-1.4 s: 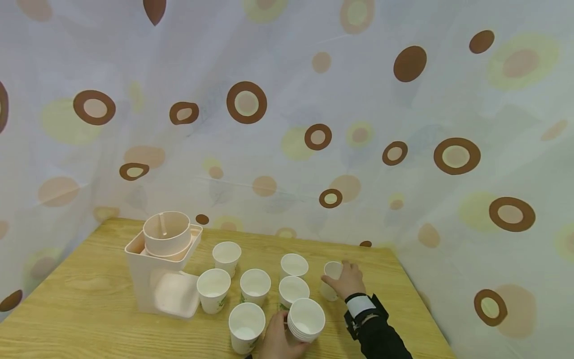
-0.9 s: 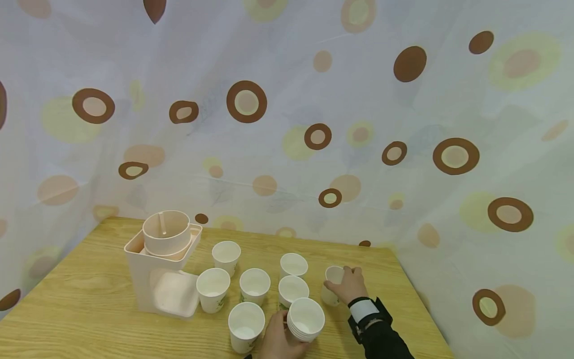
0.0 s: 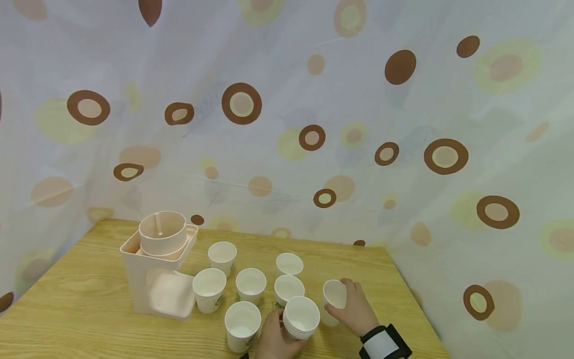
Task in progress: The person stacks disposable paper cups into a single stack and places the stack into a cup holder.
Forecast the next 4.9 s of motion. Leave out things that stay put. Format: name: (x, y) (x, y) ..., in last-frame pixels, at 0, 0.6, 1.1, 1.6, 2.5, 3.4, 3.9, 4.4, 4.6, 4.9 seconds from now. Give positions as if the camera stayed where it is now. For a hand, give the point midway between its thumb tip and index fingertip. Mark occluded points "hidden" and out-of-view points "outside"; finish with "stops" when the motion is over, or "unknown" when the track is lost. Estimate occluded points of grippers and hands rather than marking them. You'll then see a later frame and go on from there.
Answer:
stack of white paper cups: (300, 319) (301, 319) (300, 318) (301, 319) (300, 319) (297, 324) (296, 327) (295, 330) stops
white paper cup: (334, 299) (336, 302) (339, 300) (335, 297) (330, 291) (307, 293) (301, 300) (301, 303) (301, 304) (300, 307)
right hand: (339, 288) (340, 291) (341, 289) (337, 286) (330, 280) (310, 284) (304, 290) (303, 293) stops

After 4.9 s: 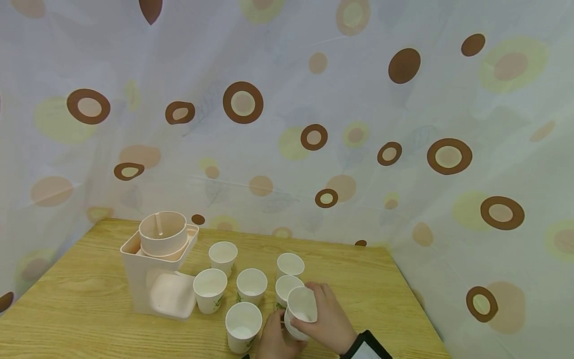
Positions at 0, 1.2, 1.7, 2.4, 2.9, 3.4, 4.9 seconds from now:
stack of white paper cups: (296, 333) (295, 334) (302, 319) (295, 326) (291, 327) (287, 323) (283, 334)
white paper cup: (243, 326) (243, 326) (243, 326) (243, 326) (253, 322) (253, 316) (304, 295)
left hand: (304, 322) (303, 321) (304, 321) (270, 307) (263, 313) (262, 305) (313, 285)
right hand: (304, 297) (304, 303) (318, 306) (303, 315) (300, 315) (295, 312) (295, 314)

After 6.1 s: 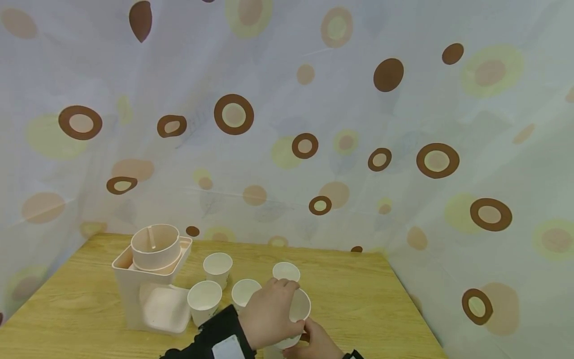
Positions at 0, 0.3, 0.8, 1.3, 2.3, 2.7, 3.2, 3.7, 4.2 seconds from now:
stack of white paper cups: (280, 347) (280, 348) (278, 348) (277, 348) (277, 350) (278, 351) (278, 351) (278, 352) (286, 334)
white paper cup: (298, 309) (296, 312) (294, 314) (291, 316) (291, 321) (291, 323) (291, 326) stops
left hand: (306, 301) (304, 305) (304, 308) (302, 309) (302, 316) (301, 318) (301, 321) (301, 323) (297, 312)

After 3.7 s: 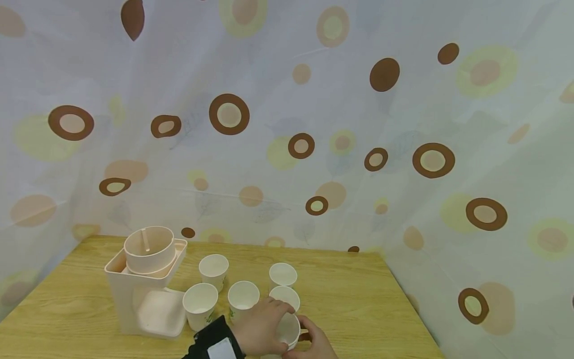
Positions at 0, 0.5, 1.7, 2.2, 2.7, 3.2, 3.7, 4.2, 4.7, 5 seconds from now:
stack of white paper cups: (275, 355) (283, 336) (277, 337) (277, 336) (276, 336) (276, 336) (276, 336) (277, 338) (277, 342) (277, 346)
white paper cup: (243, 297) (243, 297) (251, 301) (245, 302) (241, 303) (242, 300) (252, 295) (259, 294) (273, 297) (282, 305)
left hand: (298, 325) (294, 314) (259, 293) (253, 292) (249, 290) (251, 285) (261, 280) (269, 279) (285, 284) (290, 291)

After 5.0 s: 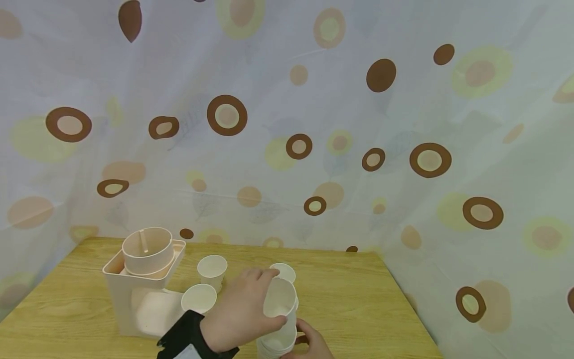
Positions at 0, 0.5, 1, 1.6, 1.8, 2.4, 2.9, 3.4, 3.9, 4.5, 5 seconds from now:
stack of white paper cups: (275, 346) (277, 348) (278, 349) (279, 350) (279, 351) (281, 352) (282, 352) (281, 353) (283, 340) (270, 335) (262, 333)
white paper cup: (280, 304) (286, 312) (286, 317) (286, 319) (287, 320) (285, 323) (286, 325) (285, 327) (283, 330) hidden hidden
left hand: (289, 290) (293, 305) (293, 310) (294, 311) (295, 311) (293, 316) (294, 318) (293, 321) (291, 324) (241, 284) (217, 293)
right hand: (289, 329) (289, 330) (289, 329) (289, 329) (289, 329) (289, 329) (290, 330) (290, 330) (290, 329) (281, 329) (275, 328)

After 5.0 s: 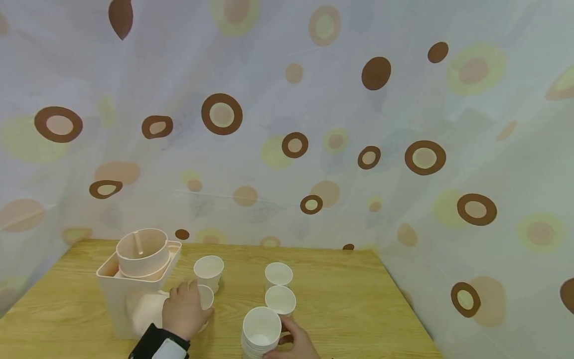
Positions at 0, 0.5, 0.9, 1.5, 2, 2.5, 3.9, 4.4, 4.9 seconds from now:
stack of white paper cups: (260, 333) (258, 331) (258, 331) (257, 331) (258, 331) (258, 336) (257, 342) (255, 345) (255, 347)
white paper cup: (205, 303) (205, 303) (212, 300) (236, 287) (251, 289) (262, 297) (266, 308) (267, 311) (267, 313)
left hand: (214, 293) (213, 294) (221, 286) (245, 273) (261, 278) (271, 285) (275, 296) (277, 299) (277, 301)

